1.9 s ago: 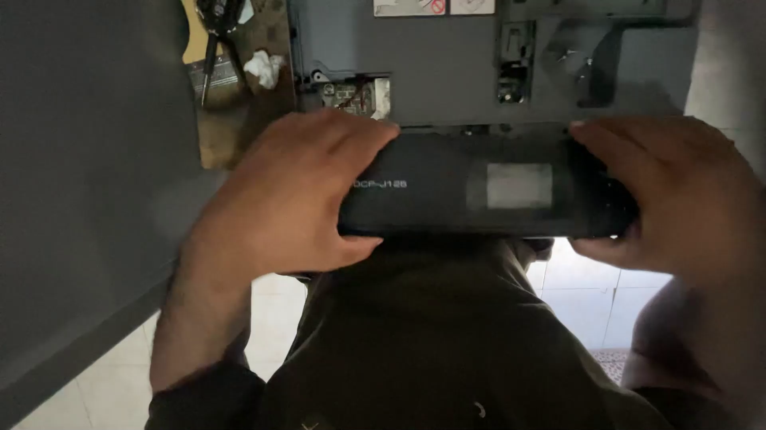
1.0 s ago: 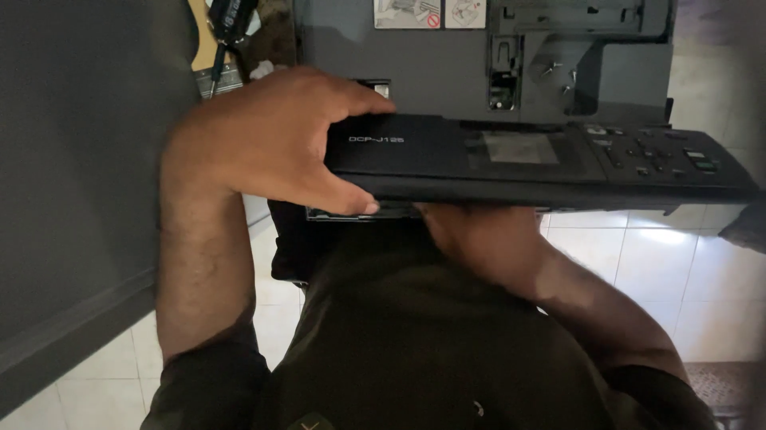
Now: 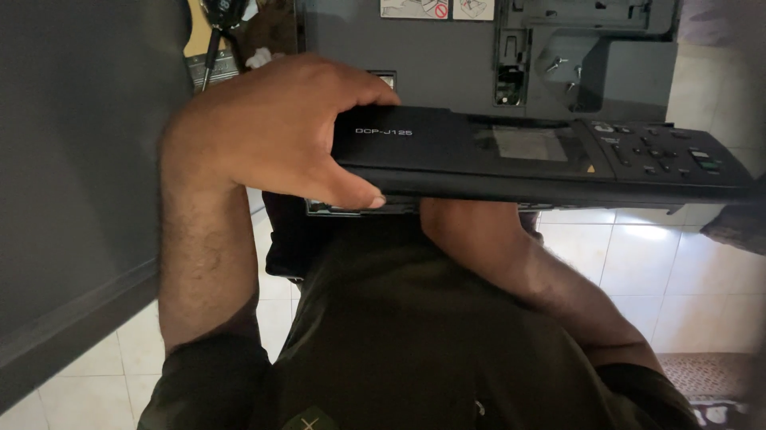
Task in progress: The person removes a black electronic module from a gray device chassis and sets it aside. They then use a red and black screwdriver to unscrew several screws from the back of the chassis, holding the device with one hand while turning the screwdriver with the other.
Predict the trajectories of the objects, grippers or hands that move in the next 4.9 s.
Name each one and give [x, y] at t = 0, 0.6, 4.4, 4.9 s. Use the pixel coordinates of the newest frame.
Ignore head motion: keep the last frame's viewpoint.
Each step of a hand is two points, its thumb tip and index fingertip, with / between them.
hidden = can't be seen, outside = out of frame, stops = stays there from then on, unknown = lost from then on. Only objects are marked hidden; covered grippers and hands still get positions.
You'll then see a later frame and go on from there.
black printer control panel: [512, 155] [511, 154] [598, 127] hidden
left hand: [370, 199]/[387, 135] [368, 198]/[384, 139] [263, 42]/outside [195, 26]/outside
right hand: [439, 176]/[428, 156] [435, 197]/[431, 164] [576, 163]/[588, 164] unknown

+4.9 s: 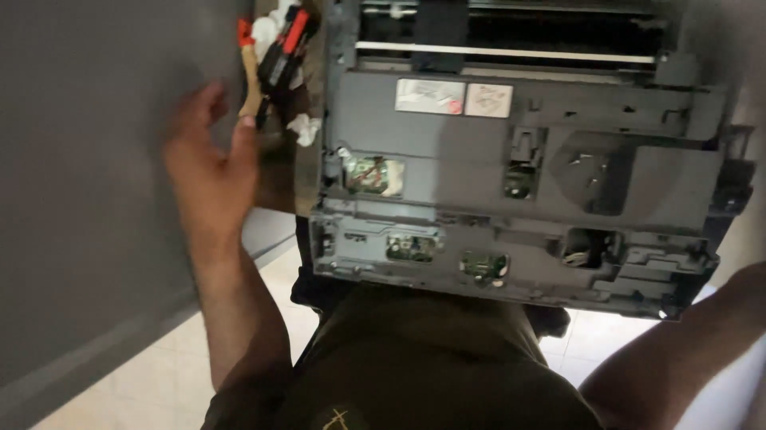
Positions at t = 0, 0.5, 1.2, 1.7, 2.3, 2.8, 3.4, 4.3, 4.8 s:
gray printer chassis: [515, 137] [515, 137] [490, 143] [498, 146] [495, 144] [500, 141] [501, 140] [497, 139] [506, 147]
red and black screwdriver: [283, 54] [283, 54] [287, 77] [268, 39] [244, 70] [277, 77] [300, 81] [295, 44] [300, 119]
large crumpled white cloth: [270, 26] hidden hidden [258, 34] [313, 132] [296, 76] hidden hidden hidden
left hand: [244, 119]/[222, 83] [261, 120]/[248, 75] [266, 99]/[268, 69] [280, 81]/[252, 53] [243, 125]/[245, 113] [214, 30]/[194, 30] [315, 134]/[274, 106] [303, 59]/[277, 33] [341, 140]/[289, 130]

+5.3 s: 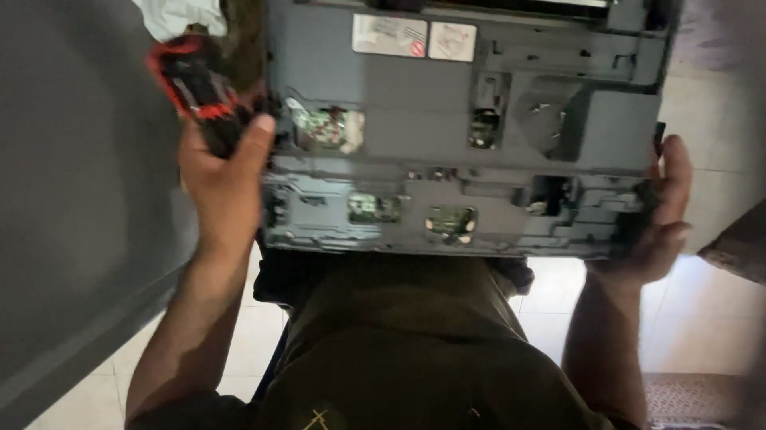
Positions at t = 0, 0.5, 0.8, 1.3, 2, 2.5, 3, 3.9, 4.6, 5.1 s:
gray printer chassis: [461, 102] [461, 120] [455, 117] [449, 113] [441, 116] stops
red and black screwdriver: [203, 96] [184, 96] [181, 95] [183, 124] [413, 165] outside outside outside outside outside
left hand: [263, 119]/[244, 97] [252, 117]/[240, 110] [254, 121]/[242, 100] [247, 159]/[218, 131] [446, 209]/[437, 148] [628, 154]/[650, 151] [634, 178]/[638, 146] [597, 160]/[607, 149] [654, 264]/[653, 247] [653, 260]/[650, 242]
right hand: [684, 228]/[676, 143] [678, 224]/[665, 136] [710, 221]/[681, 127] [697, 162]/[670, 100] [698, 283]/outside outside outside outside outside/[721, 243] outside

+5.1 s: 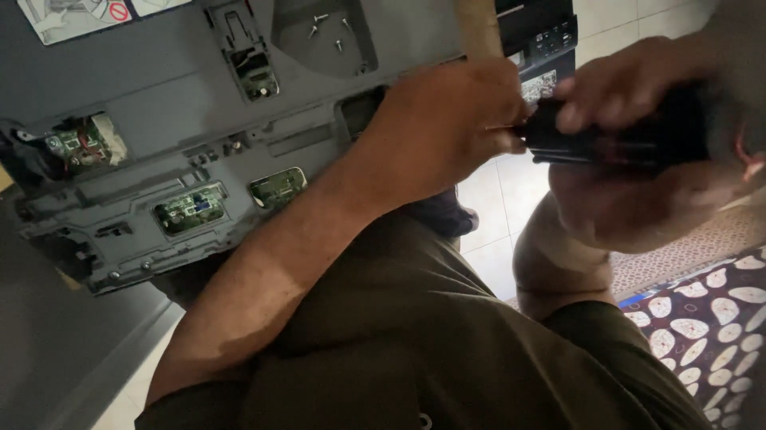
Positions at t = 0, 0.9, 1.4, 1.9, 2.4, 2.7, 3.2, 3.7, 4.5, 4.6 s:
red and black screwdriver: [622, 134] [623, 129] [623, 134] [639, 126] [628, 139] [632, 140] [626, 122] [635, 162] [654, 187] [655, 172]
left hand: [518, 145]/[507, 127] [504, 137]/[523, 124] [511, 141]/[527, 129] [514, 141]/[525, 123] [522, 158]/[507, 134] [520, 147]/[530, 129] [525, 144]/[514, 126] [529, 152]/[521, 133] [467, 127]/[477, 152] [462, 130]/[473, 154]
right hand: [724, 186]/[645, 109] [685, 160]/[609, 90] [613, 175]/[630, 77] [613, 186]/[671, 51] [618, 176]/[638, 90] [607, 186]/[630, 72] [588, 190]/[628, 62] [588, 224]/[597, 82] [578, 214]/[598, 139] [617, 196]/[638, 115]

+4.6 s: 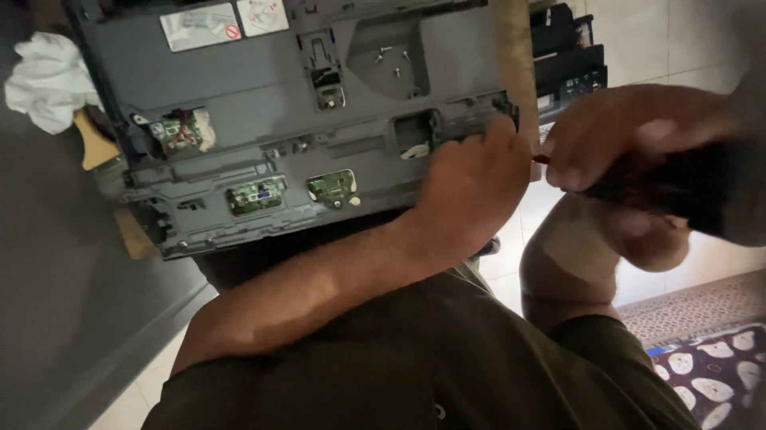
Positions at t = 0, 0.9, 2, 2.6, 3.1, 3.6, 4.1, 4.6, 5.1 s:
red and black screwdriver: [664, 185] [699, 205] [413, 155] [379, 196] [386, 206] [383, 247] [401, 239] [415, 248] [428, 230]
left hand: [495, 153]/[504, 174] [462, 155]/[480, 174] [350, 197]/[359, 189] [336, 200]/[334, 209] [335, 202]/[343, 214] [342, 209]/[363, 214] [356, 219]/[361, 215] [344, 207]/[371, 207] [351, 209]/[366, 210]
right hand: [632, 207]/[651, 137] [680, 230]/[702, 171] [349, 181]/[358, 141] [303, 226]/[286, 141] [314, 258]/[314, 159] [332, 310]/[342, 249] [412, 329]/[335, 199] [396, 315]/[323, 198] [426, 334]/[345, 201]

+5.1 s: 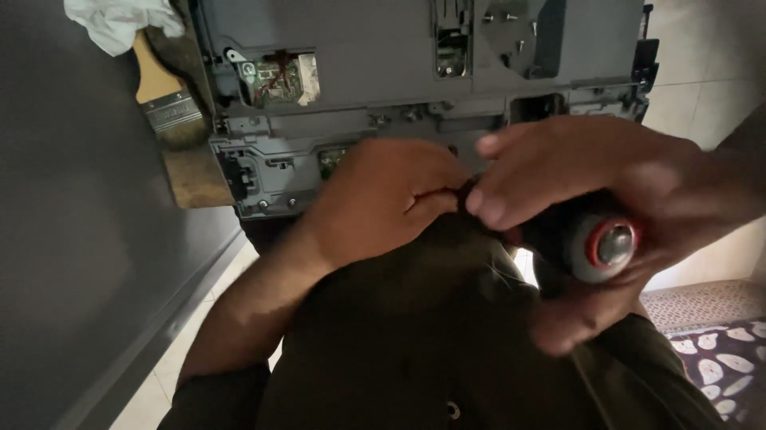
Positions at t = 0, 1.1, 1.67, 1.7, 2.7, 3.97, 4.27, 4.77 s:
red and black screwdriver: [569, 236] [566, 210] [552, 216] [555, 204] [589, 260] [649, 183] [473, 248] [345, 193]
left hand: [454, 196]/[469, 198] [459, 204]/[469, 182] [446, 184]/[440, 194] [445, 188]/[439, 191] [442, 191]/[421, 203] [484, 163]/[545, 131] [355, 204]/[364, 218] [288, 204]/[280, 226]
right hand: [551, 340]/[530, 204] [534, 325]/[607, 87] [495, 304]/[526, 139] [505, 315]/[545, 119] [505, 291]/[496, 238] [578, 202]/[663, 170] [397, 274]/[370, 216] [260, 243]/[190, 169]

